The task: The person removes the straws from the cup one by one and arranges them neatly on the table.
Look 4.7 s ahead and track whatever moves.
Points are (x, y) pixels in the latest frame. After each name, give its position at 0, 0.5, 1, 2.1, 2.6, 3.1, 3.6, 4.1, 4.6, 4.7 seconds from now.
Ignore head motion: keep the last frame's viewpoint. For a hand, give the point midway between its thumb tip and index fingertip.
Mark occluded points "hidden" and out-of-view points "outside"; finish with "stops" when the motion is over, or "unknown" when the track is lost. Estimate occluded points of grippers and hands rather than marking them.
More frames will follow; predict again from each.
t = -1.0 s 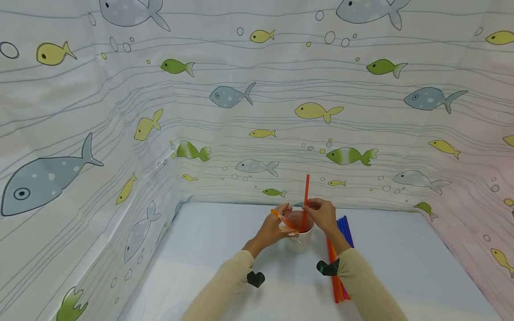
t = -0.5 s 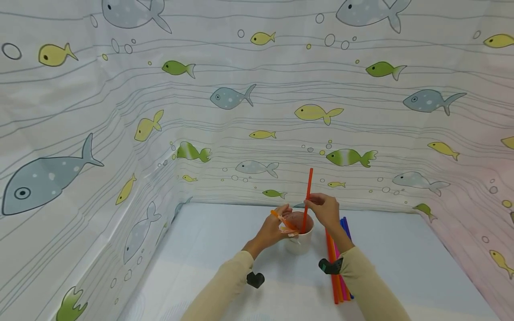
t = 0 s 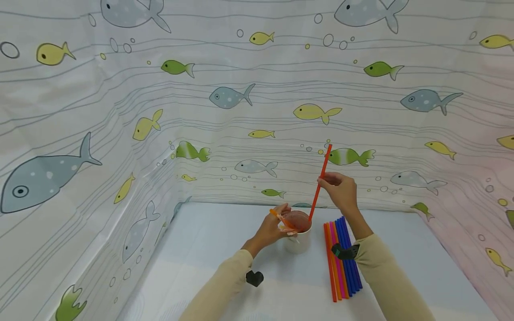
thick red straw: (320, 183) (344, 186) (357, 215) (358, 246) (359, 248) (358, 250) stops
right hand: (317, 177) (341, 178) (354, 204) (352, 235) (352, 238) (352, 239) (350, 240) (352, 242) (346, 224) (343, 221)

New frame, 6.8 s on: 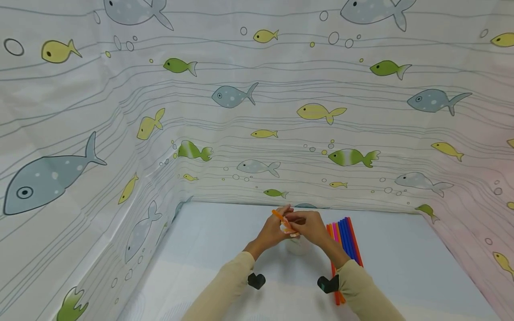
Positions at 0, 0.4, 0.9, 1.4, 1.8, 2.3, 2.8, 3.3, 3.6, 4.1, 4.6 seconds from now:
thick orange straw: (285, 221) (286, 221) (287, 220) (295, 202) (311, 184) (336, 182) (352, 199) (364, 225) (366, 237) (366, 248) (366, 252)
right hand: (283, 221) (283, 222) (283, 219) (292, 204) (308, 187) (333, 183) (349, 197) (358, 216) (358, 227) (360, 239) (360, 243)

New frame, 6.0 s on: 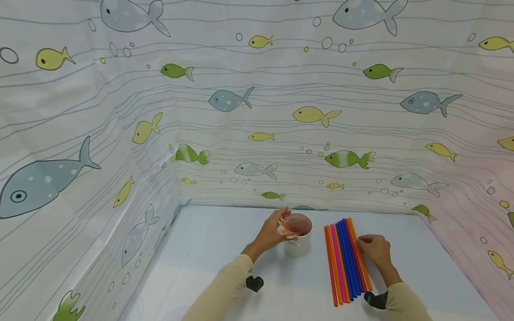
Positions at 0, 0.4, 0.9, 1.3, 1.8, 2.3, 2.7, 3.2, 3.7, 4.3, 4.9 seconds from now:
thick orange straw: (361, 253) (353, 241) stops
thin yellow straw: hidden hidden hidden hidden hidden hidden (284, 227) (286, 227) (286, 226) (282, 211) (270, 189)
right hand: (356, 242) (334, 225) (301, 221) (294, 224) stops

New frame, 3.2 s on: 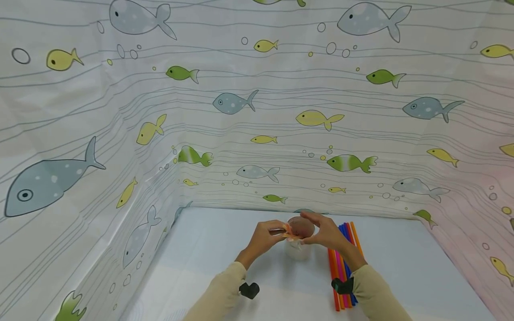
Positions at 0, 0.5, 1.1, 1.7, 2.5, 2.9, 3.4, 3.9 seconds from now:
thin yellow straw: (288, 229) (288, 228) (284, 214) (273, 191) (264, 208) (264, 220) (265, 239) (265, 246)
left hand: (285, 233) (286, 232) (282, 218) (270, 198) (260, 207) (260, 217) (261, 231) (262, 240)

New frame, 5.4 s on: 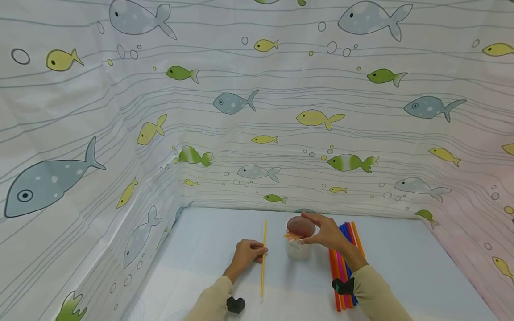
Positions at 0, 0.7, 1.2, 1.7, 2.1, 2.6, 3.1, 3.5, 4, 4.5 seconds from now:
left hand: (261, 250) (261, 251) (260, 249) (265, 234) (276, 230) (283, 234) stops

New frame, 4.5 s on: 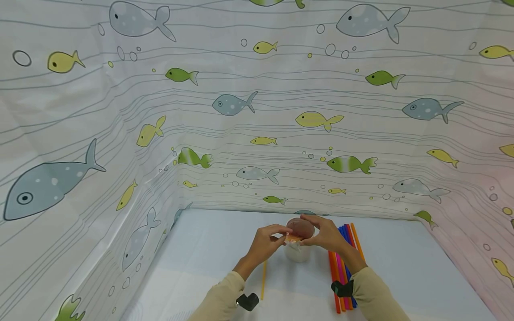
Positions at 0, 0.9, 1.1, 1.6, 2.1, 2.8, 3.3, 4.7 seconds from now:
thin pinkish-red straw: hidden (292, 235) (292, 235) (291, 232) (286, 218) (278, 205) (270, 211) (258, 250)
left hand: (285, 236) (289, 239) (289, 239) (288, 235) (283, 223) (274, 207) (266, 207) (255, 235)

